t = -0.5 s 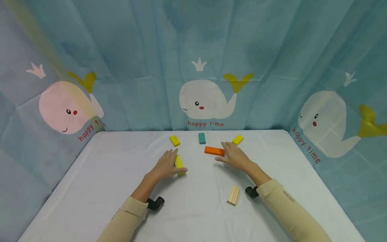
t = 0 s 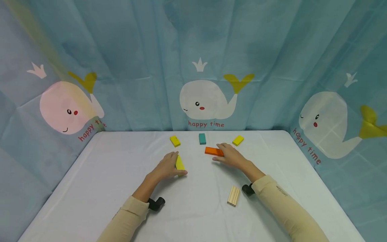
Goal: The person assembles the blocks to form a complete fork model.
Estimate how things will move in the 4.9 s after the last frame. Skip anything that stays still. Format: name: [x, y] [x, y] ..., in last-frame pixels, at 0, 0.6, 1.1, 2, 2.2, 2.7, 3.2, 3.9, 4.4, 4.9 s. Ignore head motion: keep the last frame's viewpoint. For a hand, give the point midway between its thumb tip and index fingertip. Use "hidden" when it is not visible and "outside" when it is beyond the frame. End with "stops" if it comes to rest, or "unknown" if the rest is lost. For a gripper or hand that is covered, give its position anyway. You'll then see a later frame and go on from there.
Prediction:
long yellow block: [180, 165] [180, 165] [180, 166] [180, 166] [180, 165] [183, 165] [193, 167] [203, 171] [209, 174] [210, 176]
left hand: [178, 164] [178, 166] [178, 166] [178, 167] [178, 166] [182, 167] [192, 168] [203, 172] [209, 176] [210, 178]

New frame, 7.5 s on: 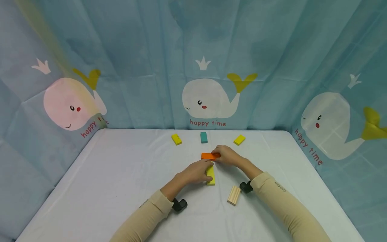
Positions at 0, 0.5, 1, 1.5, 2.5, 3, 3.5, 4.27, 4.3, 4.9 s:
right hand: [209, 158] [207, 160] [207, 161] [208, 161] [215, 163] [227, 175] [228, 193] [230, 203] stops

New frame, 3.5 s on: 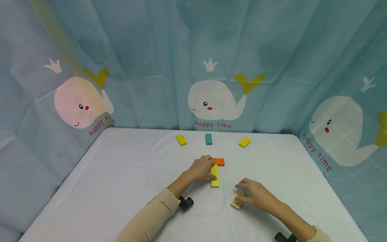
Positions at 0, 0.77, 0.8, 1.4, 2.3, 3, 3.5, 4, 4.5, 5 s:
plain wooden block: [238, 200] [238, 199] [238, 199] [238, 200] [231, 198] [223, 197] [218, 197] stops
right hand: [232, 196] [234, 206] [234, 206] [235, 206] [226, 203] [217, 202] [214, 203] stops

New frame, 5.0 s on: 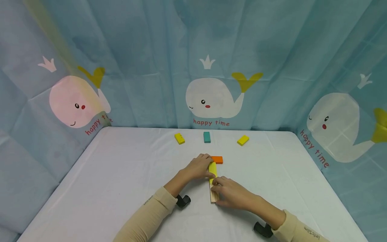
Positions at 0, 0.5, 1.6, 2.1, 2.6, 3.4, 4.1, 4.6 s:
left hand: [211, 170] [211, 170] [211, 172] [213, 176] stops
right hand: [210, 200] [210, 199] [217, 186] [224, 167] [232, 153] [236, 142] stops

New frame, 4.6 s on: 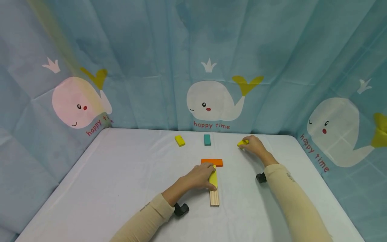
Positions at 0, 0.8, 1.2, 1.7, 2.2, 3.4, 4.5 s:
short yellow block: [243, 143] [243, 143] [243, 142] [242, 143] [243, 142] [232, 144] [222, 150]
right hand: [239, 144] [239, 144] [239, 144] [239, 144] [239, 144] [227, 145] [216, 152]

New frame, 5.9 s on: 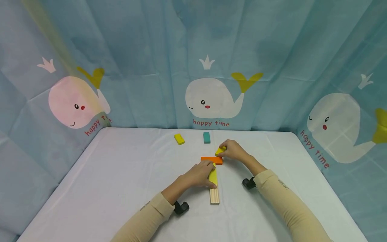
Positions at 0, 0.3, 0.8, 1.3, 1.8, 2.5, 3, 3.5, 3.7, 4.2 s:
right hand: [215, 153] [216, 152] [216, 153] [216, 153] [213, 145] [204, 139] [200, 138] stops

